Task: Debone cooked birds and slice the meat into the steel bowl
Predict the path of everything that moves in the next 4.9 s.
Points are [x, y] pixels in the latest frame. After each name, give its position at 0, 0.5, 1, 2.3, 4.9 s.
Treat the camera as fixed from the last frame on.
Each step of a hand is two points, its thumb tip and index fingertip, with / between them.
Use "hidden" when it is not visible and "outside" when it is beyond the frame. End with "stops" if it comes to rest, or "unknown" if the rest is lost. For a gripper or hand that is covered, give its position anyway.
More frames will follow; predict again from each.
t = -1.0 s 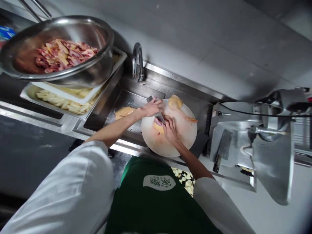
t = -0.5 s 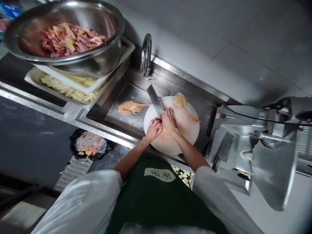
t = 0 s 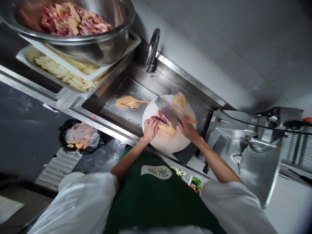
steel cleaver: [168, 111] [173, 121] [172, 124] [168, 123] [176, 159]
poultry piece with yellow skin: [165, 127] [167, 128] [165, 128] [157, 125] hidden
left hand: [158, 124]/[159, 121] [166, 125]/[166, 123] [165, 127]/[165, 125] [164, 133]/[164, 132] unknown
right hand: [179, 124]/[179, 124] [184, 134]/[185, 135] [182, 136]/[182, 136] [178, 138]/[179, 139] [171, 168]/[169, 171]

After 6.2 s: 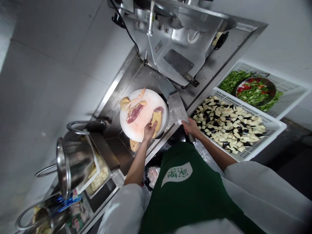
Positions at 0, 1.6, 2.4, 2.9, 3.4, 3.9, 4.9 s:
steel cleaver: [178, 109] [167, 118] [157, 115] [166, 124] [163, 123] [161, 125] [157, 132]
poultry piece with yellow skin: [156, 121] [157, 121] [156, 121] [156, 122] [154, 120] [150, 121] [149, 124]
left hand: [156, 122]/[154, 123] [162, 114]/[155, 106] [159, 118]/[153, 111] [157, 125]/[153, 117] [158, 126]/[154, 117] [158, 125]/[151, 117] [149, 124]/[145, 117]
right hand: [180, 121]/[183, 123] [170, 121]/[174, 123] [164, 122]/[166, 123] [175, 128]/[178, 131] [168, 125]/[173, 129] [164, 128]/[168, 132] [159, 138]/[164, 140]

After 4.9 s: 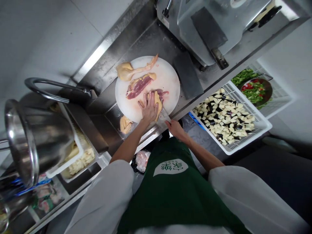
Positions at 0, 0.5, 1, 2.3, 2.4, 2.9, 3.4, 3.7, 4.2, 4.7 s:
steel cleaver: [163, 116] [165, 134] [191, 117] [183, 89] [188, 90] [168, 105] [173, 100] [161, 105] [153, 115] [153, 121]
poultry piece with yellow skin: [156, 104] [153, 100] [136, 96] [153, 82] stops
strip of red poultry meat: [161, 95] [161, 95] [147, 105] [130, 98] [134, 101] [134, 106] [143, 109] [146, 113] [145, 117] [144, 120]
left hand: [157, 104]/[153, 94] [153, 98]/[149, 89] [132, 97]/[132, 89] unknown
right hand: [166, 122]/[169, 125] [174, 144]/[177, 150] [198, 133]/[200, 138] [193, 100]/[195, 106] [199, 103]/[201, 108] [182, 110]/[183, 111] [187, 108]/[189, 109] [179, 115]/[181, 114] [167, 121]/[170, 121] [165, 129]/[168, 127]

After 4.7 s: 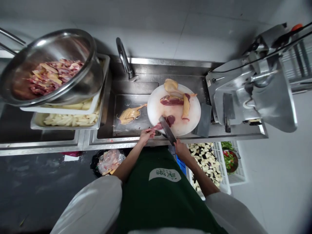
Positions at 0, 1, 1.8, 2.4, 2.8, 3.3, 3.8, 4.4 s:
steel cleaver: [167, 130] [175, 126] [198, 126] [172, 126] [179, 122] [171, 108] [172, 115] [178, 116]
strip of red poultry meat: [161, 125] [169, 118] [175, 117] [167, 106] [156, 122] [145, 120] [162, 126] [161, 123]
left hand: [156, 128]/[154, 131] [137, 129]/[138, 130] [177, 121]/[177, 118] [169, 108]/[167, 106] [157, 122]/[155, 123] [148, 117]/[147, 117] [162, 125]/[159, 124] [160, 123]/[158, 122]
right hand: [174, 142]/[175, 142] [185, 138]/[186, 139] [202, 141]/[201, 142] [181, 138]/[180, 139] [188, 135]/[188, 136] [183, 119]/[183, 118] [184, 128]/[184, 127] [188, 126]/[189, 125]

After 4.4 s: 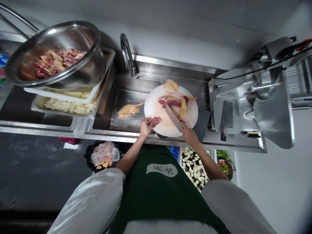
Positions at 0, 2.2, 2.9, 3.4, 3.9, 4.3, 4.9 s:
steel cleaver: [173, 118] [178, 121] [165, 119] [161, 116] [159, 125] [199, 142] [202, 136]
strip of red poultry meat: [155, 122] [153, 107] [154, 117] [154, 117] [151, 121] hidden hidden
left hand: [154, 122]/[152, 121] [155, 114]/[156, 107] [128, 135]/[129, 135] [127, 130]/[129, 129] [152, 123]/[154, 122] [183, 119]/[181, 111] [174, 121]/[177, 117]
right hand: [182, 129]/[183, 128] [183, 134]/[183, 136] [170, 133]/[171, 134] [165, 135]/[166, 136] [166, 140]/[166, 140] [198, 158]/[195, 160] [202, 150]/[199, 153]

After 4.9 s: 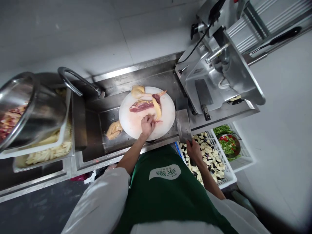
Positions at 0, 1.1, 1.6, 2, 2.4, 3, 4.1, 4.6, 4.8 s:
steel cleaver: [184, 126] [173, 125] [180, 128] [196, 136] [173, 124] [146, 121] [137, 119] [133, 118] [124, 103]
poultry piece with yellow skin: [157, 107] [157, 107] [157, 107] [156, 105] [127, 111] [138, 128] [136, 130] stops
left hand: [154, 123]/[156, 118] [47, 108]/[51, 109] [121, 106]/[122, 107] [157, 102]/[156, 104] [133, 111]/[132, 110] [131, 131]/[128, 131] [125, 137]/[126, 136] stops
right hand: [187, 141]/[187, 144] [175, 139]/[178, 144] [180, 141]/[179, 144] [192, 150]/[191, 153] [181, 138]/[181, 140] [157, 133]/[158, 133] [147, 129]/[148, 127] [143, 127]/[143, 125] [136, 122]/[141, 119]

